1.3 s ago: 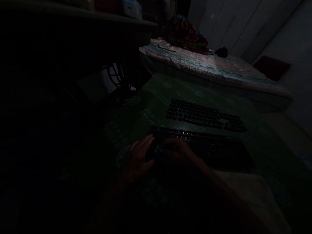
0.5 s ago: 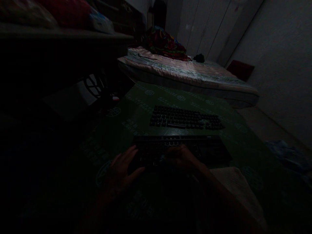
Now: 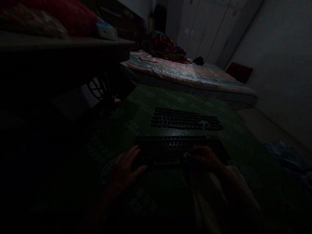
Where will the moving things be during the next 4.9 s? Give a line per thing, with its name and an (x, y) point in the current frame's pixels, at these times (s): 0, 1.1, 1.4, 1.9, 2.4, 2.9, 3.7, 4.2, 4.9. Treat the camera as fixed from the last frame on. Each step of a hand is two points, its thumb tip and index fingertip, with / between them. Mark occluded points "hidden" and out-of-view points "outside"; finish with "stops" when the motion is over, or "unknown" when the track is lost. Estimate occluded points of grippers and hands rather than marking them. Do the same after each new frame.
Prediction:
small blue cleaning brush: (188, 157) (180, 148) (179, 146) (178, 146) (180, 145) (180, 144) (179, 146) (175, 144) (175, 145)
left hand: (143, 166)/(140, 151) (150, 136)/(148, 138) stops
right hand: (188, 155)/(188, 156) (184, 147)/(182, 149) (181, 146)/(179, 147) (182, 145)/(180, 147) (180, 142)/(179, 143) (181, 142)/(179, 143) (180, 143)/(178, 145) (178, 142)/(176, 144) (176, 142)/(174, 144)

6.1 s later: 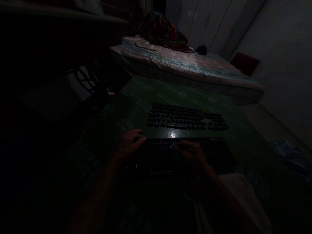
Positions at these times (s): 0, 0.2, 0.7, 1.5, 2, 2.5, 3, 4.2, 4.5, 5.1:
small blue cleaning brush: (175, 150) (175, 151) (181, 147) (180, 150) (180, 149) (175, 147) (176, 151) (180, 149) stops
right hand: (176, 147)/(174, 149) (176, 148)/(174, 150) (183, 144)/(181, 146) (181, 146)/(179, 148) (181, 146)/(179, 147) (177, 146)/(175, 147) (179, 147)/(176, 149) (181, 146)/(179, 147) (181, 146)/(179, 147) (184, 146)/(182, 148)

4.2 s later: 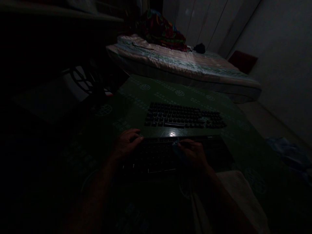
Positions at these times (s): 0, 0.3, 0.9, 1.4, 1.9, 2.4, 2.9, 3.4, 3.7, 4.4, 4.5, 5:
small blue cleaning brush: (177, 148) (178, 148) (179, 149) (180, 147) (180, 149) (183, 150) (180, 146) (183, 148) (183, 145) (183, 145) (185, 144) (186, 147)
right hand: (178, 145)/(176, 146) (179, 146)/(176, 146) (181, 146)/(179, 147) (182, 145)/(181, 146) (182, 146)/(181, 147) (183, 146)/(181, 147) (184, 146)/(181, 146) (184, 146)/(182, 147) (186, 145)/(183, 146) (187, 145)/(185, 144) stops

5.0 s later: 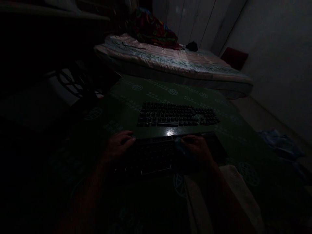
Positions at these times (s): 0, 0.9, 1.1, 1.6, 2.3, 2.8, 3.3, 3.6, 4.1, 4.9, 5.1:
small blue cleaning brush: (180, 146) (192, 142) (187, 143) (183, 145) (189, 143) (189, 144) (190, 146) (188, 150) (158, 136) (192, 136) (220, 136)
right hand: (180, 141)/(180, 142) (193, 136)/(193, 138) (188, 139)/(188, 141) (184, 141)/(184, 142) (191, 140)/(190, 141) (190, 143)/(189, 144) (190, 147)/(190, 150) (191, 149)/(189, 149) (160, 142)/(159, 140) (197, 139)/(195, 137) (216, 136)/(215, 135)

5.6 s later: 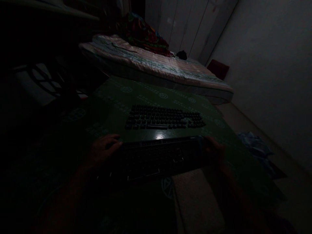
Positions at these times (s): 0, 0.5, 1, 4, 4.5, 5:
small blue cleaning brush: (201, 142) (194, 148) (191, 149) (192, 142) (193, 142) (203, 138)
left hand: (123, 143)/(121, 145) (124, 143)/(121, 145) (123, 143)/(120, 145) (111, 169)/(111, 152) (114, 150)/(111, 143) (111, 152)/(109, 145)
right hand: (203, 142)/(200, 140) (196, 143)/(196, 144) (192, 144)/(192, 145) (192, 135)/(192, 137) (194, 135)/(194, 137) (197, 140)/(196, 140)

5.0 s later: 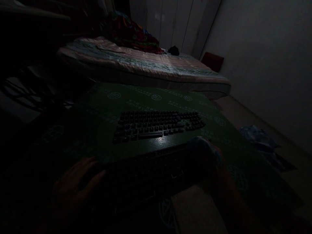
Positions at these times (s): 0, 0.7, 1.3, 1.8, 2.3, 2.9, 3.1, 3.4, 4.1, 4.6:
small blue cleaning brush: (204, 144) (188, 152) (188, 152) (189, 152) (185, 153) (183, 153) (181, 151) (179, 152) stops
left hand: (98, 175)/(96, 164) (101, 173)/(98, 165) (101, 174)/(99, 165) (102, 175)/(98, 165) (103, 173)/(100, 165) (103, 171)/(101, 165) stops
right hand: (198, 149)/(197, 147) (189, 146)/(188, 147) (190, 147)/(189, 147) (189, 148)/(187, 148) (186, 150)/(184, 150) (184, 148)/(182, 149) (184, 148)/(181, 148) (181, 148)/(179, 147) (179, 148)/(177, 148) (178, 147)/(176, 147)

